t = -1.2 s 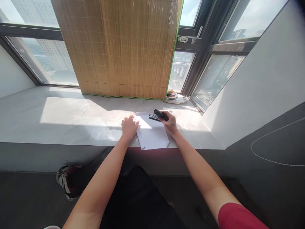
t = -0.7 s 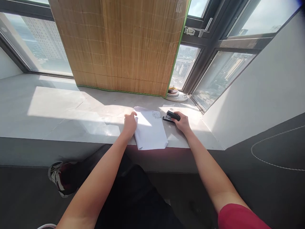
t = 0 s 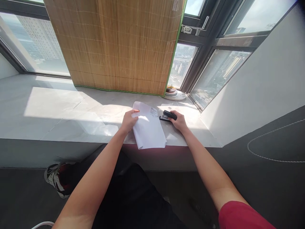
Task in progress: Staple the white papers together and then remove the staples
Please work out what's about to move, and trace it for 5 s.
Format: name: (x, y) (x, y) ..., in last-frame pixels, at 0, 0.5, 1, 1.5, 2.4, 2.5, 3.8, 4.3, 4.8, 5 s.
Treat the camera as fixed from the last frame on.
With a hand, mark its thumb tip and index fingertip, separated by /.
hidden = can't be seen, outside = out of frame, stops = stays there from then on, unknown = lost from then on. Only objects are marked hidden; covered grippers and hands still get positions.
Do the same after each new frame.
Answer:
black stapler: (168, 116) (168, 117) (165, 116) (161, 117) (160, 118) (160, 118) (168, 115) (161, 112) (147, 120) (147, 120)
stack of white papers: (149, 127) (151, 128) (152, 133) (154, 138) hidden hidden (152, 138) (151, 133) (148, 131) (148, 131)
left hand: (137, 118)/(140, 112) (139, 120)/(141, 113) (157, 130)/(158, 122) (159, 135)/(161, 124) unknown
right hand: (169, 118)/(169, 113) (168, 119)/(168, 114) (164, 117)/(161, 112) (162, 117)/(157, 111) (162, 119)/(155, 112) (162, 119)/(155, 112) (168, 115)/(168, 109) (162, 115)/(161, 108) (158, 112)/(158, 119) (174, 117)/(175, 122)

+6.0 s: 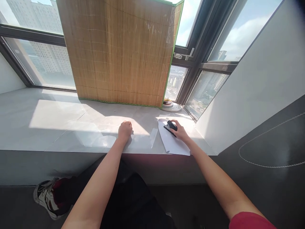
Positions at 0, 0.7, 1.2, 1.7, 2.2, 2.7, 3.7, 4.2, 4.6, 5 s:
black stapler: (171, 127) (172, 129) (172, 129) (147, 127) (128, 128) (128, 128) (151, 126) (154, 128) stops
stack of white papers: (173, 137) (174, 138) (174, 138) (147, 137) (129, 138) (129, 138) (154, 136) stops
left hand: (128, 126)/(131, 129) (128, 127)/(131, 131) (129, 127)/(129, 130) (121, 122)/(121, 125) (105, 123)/(108, 124) (107, 123)/(109, 124) (129, 126)/(132, 129) (140, 134)/(142, 131) (139, 134)/(141, 130) (135, 126)/(137, 125)
right hand: (170, 128)/(170, 122) (182, 129)/(183, 132) (173, 123)/(170, 121) (142, 121)/(140, 118) (131, 115)/(132, 115) (158, 120)/(159, 123) (152, 129)/(155, 129) (154, 130)/(155, 126) (154, 129)/(153, 125) (163, 124)/(164, 130)

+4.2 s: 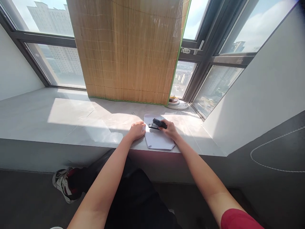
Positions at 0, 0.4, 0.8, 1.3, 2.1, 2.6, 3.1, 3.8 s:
left hand: (144, 130)/(146, 127) (143, 130)/(146, 127) (140, 122)/(142, 121) (139, 120)/(140, 119) (140, 120)/(144, 120) (140, 123)/(141, 119) (141, 117)/(139, 117) (149, 121)/(146, 121)
right hand: (159, 127)/(159, 123) (158, 126)/(158, 122) (168, 120)/(168, 127) (158, 126)/(159, 121) (160, 125)/(156, 125) (159, 125)/(158, 123) (159, 125)/(160, 122) (149, 124)/(149, 123)

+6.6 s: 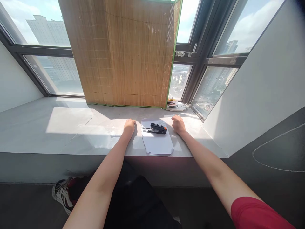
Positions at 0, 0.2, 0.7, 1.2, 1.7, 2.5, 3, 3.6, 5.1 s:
left hand: (135, 125)/(136, 126) (136, 123)/(137, 124) (146, 128)/(146, 125) (147, 129)/(150, 129) (147, 129)/(150, 129) (147, 129)/(150, 129) (145, 127)/(148, 128) (145, 124)/(148, 125) (146, 126)/(148, 125)
right hand: (174, 121)/(171, 121) (167, 121)/(165, 122) (155, 129)/(155, 126) stops

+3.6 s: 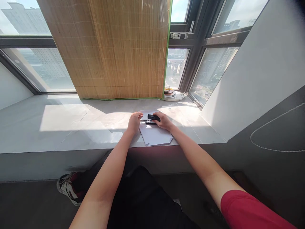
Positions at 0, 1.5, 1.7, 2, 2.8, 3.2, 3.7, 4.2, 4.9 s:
black stapler: (152, 120) (153, 119) (153, 119) (153, 119) (152, 120) (152, 120) (173, 110) (172, 116) (170, 117)
left hand: (141, 115)/(144, 117) (142, 117)/(145, 116) (143, 120)/(146, 120) (143, 120)/(146, 120) (145, 124)/(144, 116) (143, 117)/(142, 115) (137, 122)/(139, 121) (136, 117)/(137, 117) (146, 120)/(145, 114)
right hand: (153, 120)/(152, 116) (153, 120)/(152, 117) (153, 120)/(152, 117) (153, 120)/(152, 117) (153, 121)/(151, 117) (152, 122)/(150, 117) (175, 111)/(172, 107) (174, 117)/(170, 113) (172, 117)/(168, 114)

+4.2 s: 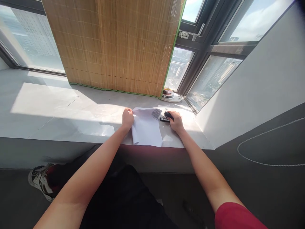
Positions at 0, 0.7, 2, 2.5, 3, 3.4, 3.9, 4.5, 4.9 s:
black stapler: (167, 117) (166, 118) (161, 119) (158, 119) (157, 120) (158, 120) (157, 120) (165, 117) (164, 115)
stack of white papers: (147, 127) (147, 127) (149, 137) (151, 139) (151, 140) (151, 141) (151, 140) (150, 139) (147, 135)
left hand: (131, 113)/(132, 113) (141, 118)/(141, 111) (157, 132)/(159, 125) (158, 134)/(160, 126) (158, 134)/(160, 125) (159, 134)/(160, 125) (158, 134)/(160, 125) (158, 134)/(157, 123) (155, 128)/(152, 118)
right hand: (169, 118)/(166, 113) (167, 118)/(164, 114) (161, 120)/(157, 113) (161, 120)/(155, 114) (160, 121)/(154, 114) (160, 121)/(154, 114) (159, 123)/(151, 117) (166, 117)/(163, 111) (164, 116)/(164, 111)

